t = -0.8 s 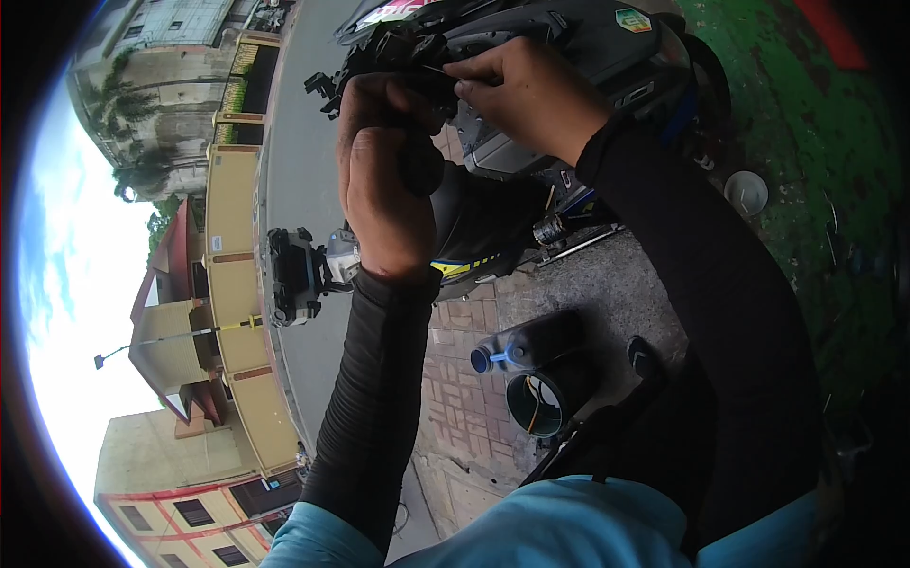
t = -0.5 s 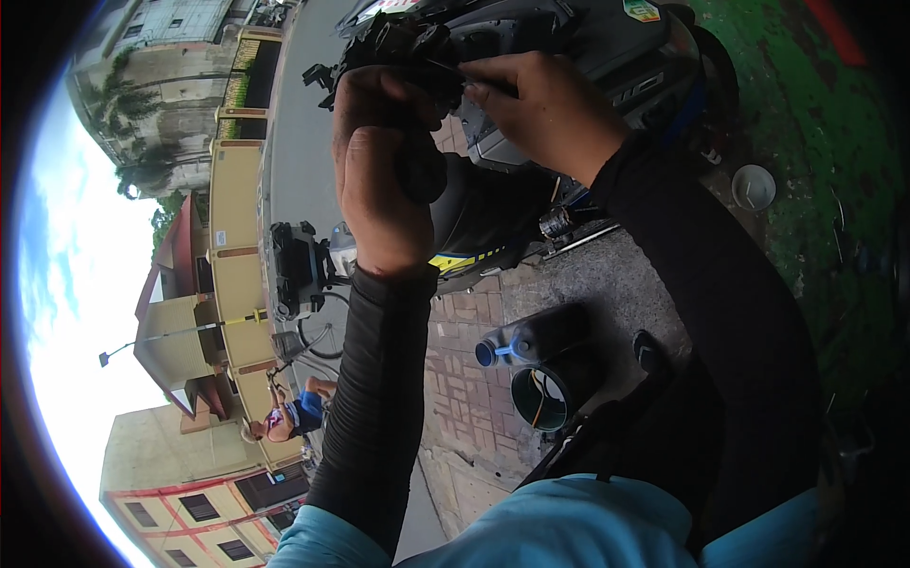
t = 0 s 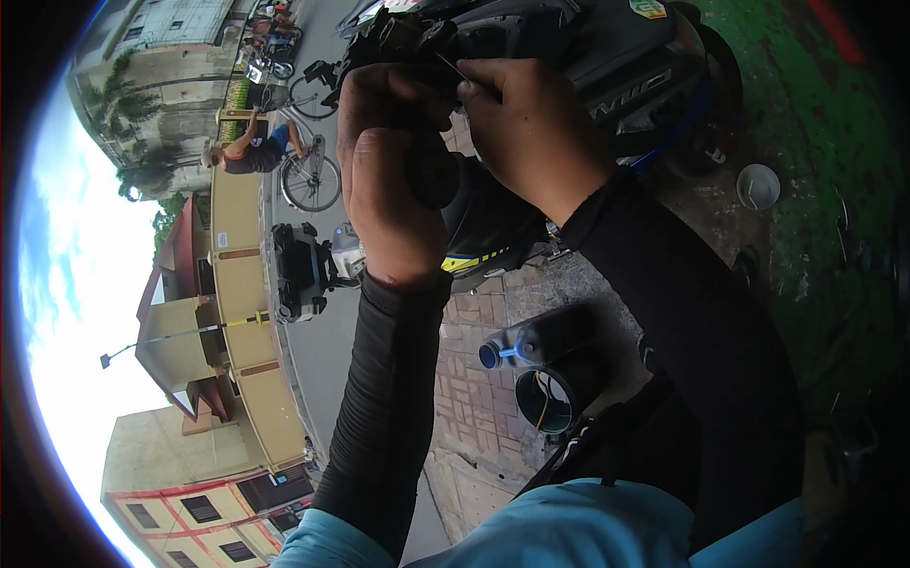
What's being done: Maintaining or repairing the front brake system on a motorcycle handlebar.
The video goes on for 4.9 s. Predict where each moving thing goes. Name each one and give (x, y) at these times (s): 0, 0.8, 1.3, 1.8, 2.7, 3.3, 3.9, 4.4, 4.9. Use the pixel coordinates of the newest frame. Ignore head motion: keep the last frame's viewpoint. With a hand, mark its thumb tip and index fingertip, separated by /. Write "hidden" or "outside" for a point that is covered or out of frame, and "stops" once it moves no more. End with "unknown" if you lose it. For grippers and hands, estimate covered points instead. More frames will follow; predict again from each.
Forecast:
thin metal pick tool: (449, 64) (445, 41) (444, 41) (455, 51) (449, 39) (448, 40) (457, 51) hidden hidden
left hand: (404, 135)/(425, 93) (412, 96)/(416, 77) (426, 100)/(416, 103) (413, 118)/(412, 104) (414, 105)/(411, 114) (401, 117)/(417, 90) (428, 123)/(445, 109) (471, 193)/(480, 157) (466, 189)/(474, 161)
right hand: (467, 83)/(468, 72) (471, 64)/(464, 52) (476, 69)/(462, 50) (497, 84)/(489, 68) (485, 48)/(487, 44) (492, 48)/(480, 30) (511, 71)/(481, 44) (782, 401)/(798, 397) (801, 355)/(810, 355)

